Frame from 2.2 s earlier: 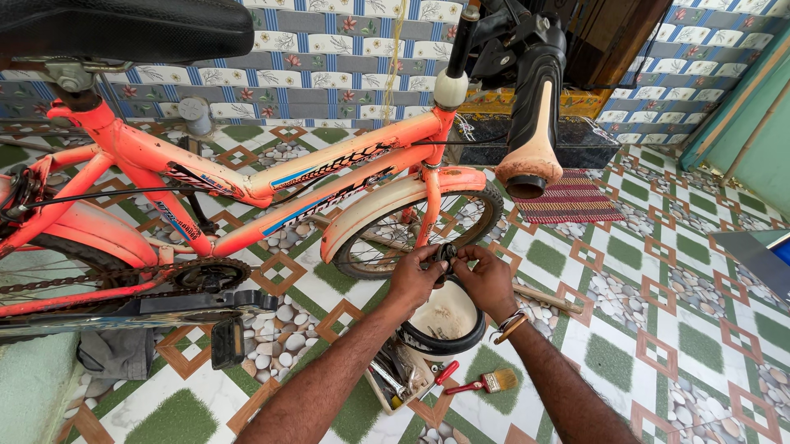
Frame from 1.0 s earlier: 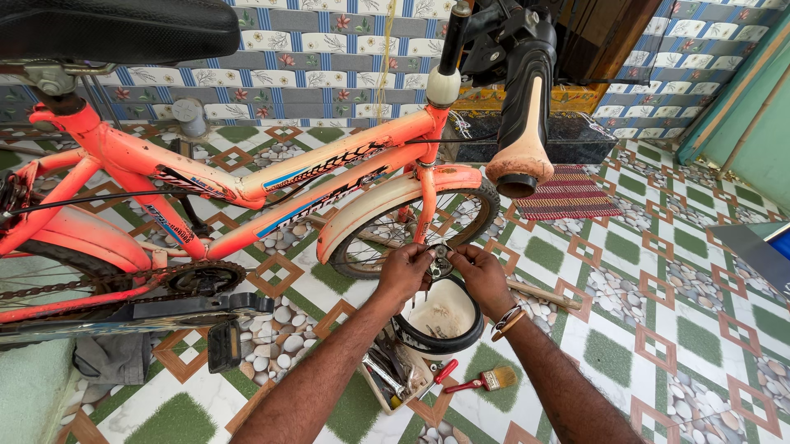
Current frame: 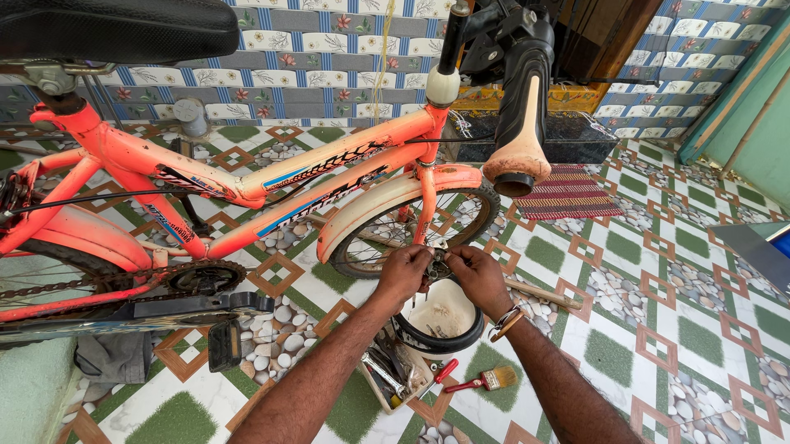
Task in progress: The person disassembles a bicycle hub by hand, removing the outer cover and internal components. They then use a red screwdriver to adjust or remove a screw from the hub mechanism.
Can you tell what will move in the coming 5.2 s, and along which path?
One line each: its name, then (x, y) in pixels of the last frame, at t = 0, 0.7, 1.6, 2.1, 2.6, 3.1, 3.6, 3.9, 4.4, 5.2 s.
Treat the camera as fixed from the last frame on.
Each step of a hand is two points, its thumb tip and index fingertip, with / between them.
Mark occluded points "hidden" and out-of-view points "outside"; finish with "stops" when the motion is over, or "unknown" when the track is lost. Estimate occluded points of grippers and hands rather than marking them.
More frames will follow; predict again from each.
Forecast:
round dark metal hub mechanism: (438, 263) (437, 260) (415, 240) (416, 237) (418, 236) (420, 238) (422, 239) (420, 237) (422, 247) (418, 244)
left hand: (432, 252)/(437, 258) (423, 240)/(439, 252) (433, 255)/(428, 230) (435, 250)/(426, 228) (438, 248)/(428, 227) (440, 250)/(432, 229) (443, 254)/(432, 226) (442, 254)/(431, 224) (431, 271)/(433, 238) (393, 216)/(430, 231)
right hand: (450, 256)/(450, 256) (455, 252)/(455, 252) (445, 258)/(448, 250) (444, 253)/(449, 245) (451, 257)/(456, 243) (451, 253)/(457, 245) (452, 250)/(457, 241) (448, 254)/(452, 242) (447, 260)/(445, 246) (439, 267)/(438, 242)

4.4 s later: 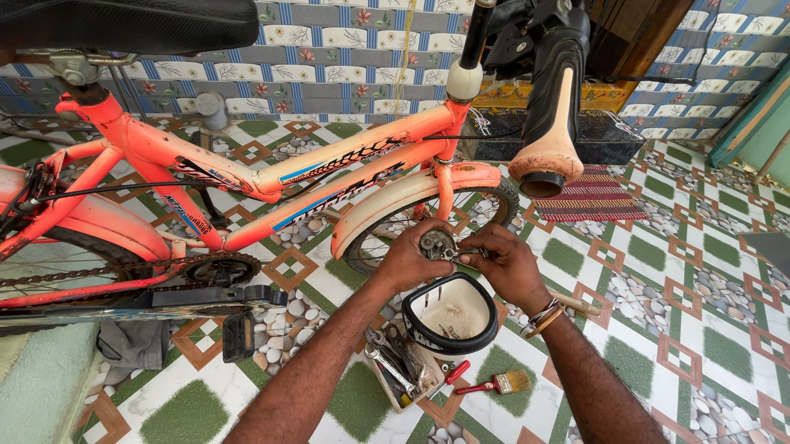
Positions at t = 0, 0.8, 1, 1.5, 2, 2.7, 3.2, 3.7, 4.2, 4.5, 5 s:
round dark metal hub mechanism: (437, 245) (433, 242) (431, 244) (428, 242) (419, 237) (445, 243) (449, 242) (429, 237) (433, 235) (428, 232) (430, 226)
left hand: (445, 270)/(448, 237) (409, 213)/(446, 230) (405, 214)/(444, 235) (405, 217)/(443, 235) (391, 209)/(436, 219) (439, 227)/(461, 221) (439, 232)/(454, 220) (415, 217)/(441, 230) (416, 218)/(445, 222) (412, 219)/(438, 218) (412, 218)/(440, 208)
right hand: (462, 260)/(461, 245) (454, 266)/(454, 241) (455, 258)/(452, 241) (452, 249)/(449, 236) (444, 259)/(445, 236) (470, 238)/(472, 224) (464, 225)/(457, 222) (442, 218)/(440, 215) (446, 215)/(446, 205) (443, 215)/(444, 204) (443, 244)/(443, 229)

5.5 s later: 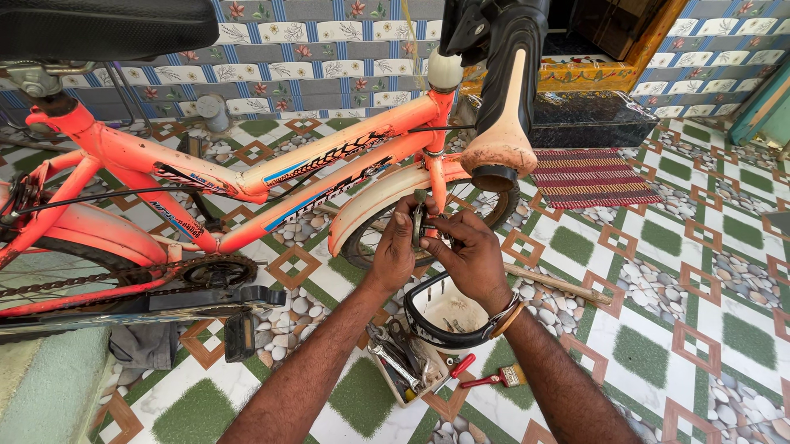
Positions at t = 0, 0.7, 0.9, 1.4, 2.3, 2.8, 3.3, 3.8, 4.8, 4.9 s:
left hand: (397, 216)/(431, 205) (402, 219)/(433, 203) (403, 218)/(433, 202) (400, 217)/(432, 203) (406, 222)/(438, 208) (405, 220)/(438, 208) (390, 210)/(431, 201) (395, 214)/(435, 205) (385, 204)/(429, 204) (385, 203)/(430, 202)
right hand: (425, 244)/(430, 220) (426, 245)/(430, 221) (428, 243)/(430, 221) (426, 244)/(429, 220) (430, 247)/(432, 224) (425, 245)/(429, 225) (428, 243)/(429, 229) (431, 243)/(434, 228) stops

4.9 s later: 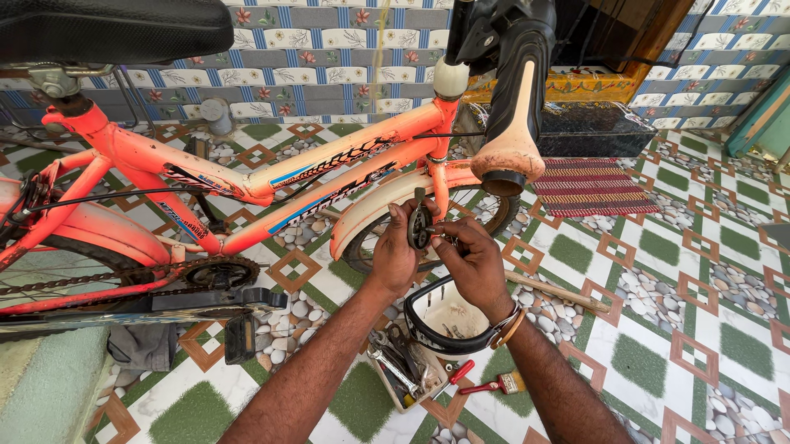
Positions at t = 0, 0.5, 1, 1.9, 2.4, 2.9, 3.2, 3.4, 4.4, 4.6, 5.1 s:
round dark metal hub mechanism: (420, 227) (423, 229) (425, 230) (425, 230) (428, 233) (420, 230) (420, 228) (423, 231) (432, 237) (437, 246) (437, 251)
left hand: (388, 207)/(432, 207) (394, 214)/(434, 208) (400, 215)/(437, 208) (401, 216)/(439, 210) (402, 214)/(440, 211) (389, 206)/(433, 212) (386, 203)/(432, 210) (390, 204)/(433, 210) (408, 206)/(447, 219) (421, 213)/(447, 229) (426, 223)/(442, 239)
right hand: (436, 242)/(435, 231) (427, 250)/(434, 231) (427, 247)/(436, 234) (428, 248)/(436, 229) (433, 244)/(437, 238) (429, 259)/(431, 242) (436, 257)/(449, 232) (432, 263)/(440, 231) (460, 231)/(460, 216) stops

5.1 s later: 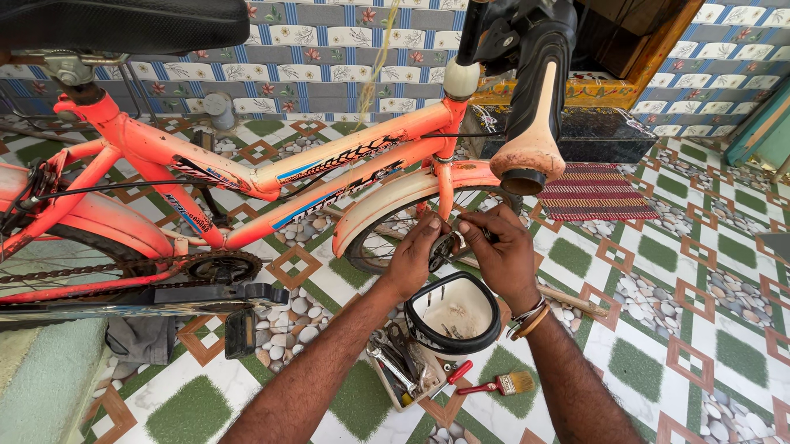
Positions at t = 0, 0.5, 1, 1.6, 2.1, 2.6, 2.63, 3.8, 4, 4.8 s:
round dark metal hub mechanism: (443, 249) (443, 248) (443, 246) (445, 246) (444, 243) (445, 244) (446, 244) (413, 227) stops
left hand: (433, 221)/(448, 238) (435, 224)/(455, 230) (434, 224)/(444, 240) (437, 223)/(443, 238) (435, 224)/(441, 235) (434, 227)/(444, 234) (434, 226)/(444, 235) (393, 206)/(414, 211) stops
right hand: (463, 227)/(465, 215) (455, 232)/(456, 220) (458, 229)/(461, 218) (461, 227)/(464, 217) (456, 235)/(457, 222) (458, 227)/(461, 217) (458, 226)/(461, 216) (459, 230)/(447, 212) (458, 230)/(446, 212) (446, 241)/(447, 216)

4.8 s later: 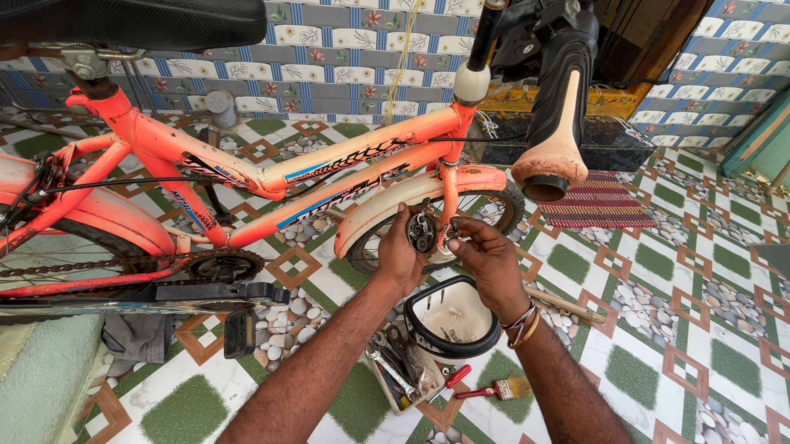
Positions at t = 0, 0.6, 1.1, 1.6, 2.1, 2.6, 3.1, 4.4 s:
round dark metal hub mechanism: (421, 231) (428, 236) (432, 242) (429, 238) (432, 239) (437, 240) stops
small metal internal component: (451, 233) (432, 229) hidden hidden hidden hidden hidden hidden
left hand: (399, 206)/(427, 215) (408, 213)/(434, 217) (415, 216)/(442, 226) (408, 212)/(434, 220) (414, 212)/(436, 220) (414, 214)/(439, 224) stops
right hand: (453, 244)/(455, 220) (442, 249)/(451, 224) (438, 252)/(441, 232) (448, 256)/(449, 227) (444, 257)/(443, 224) (445, 249)/(448, 234) (446, 253)/(449, 236) (446, 253)/(452, 240)

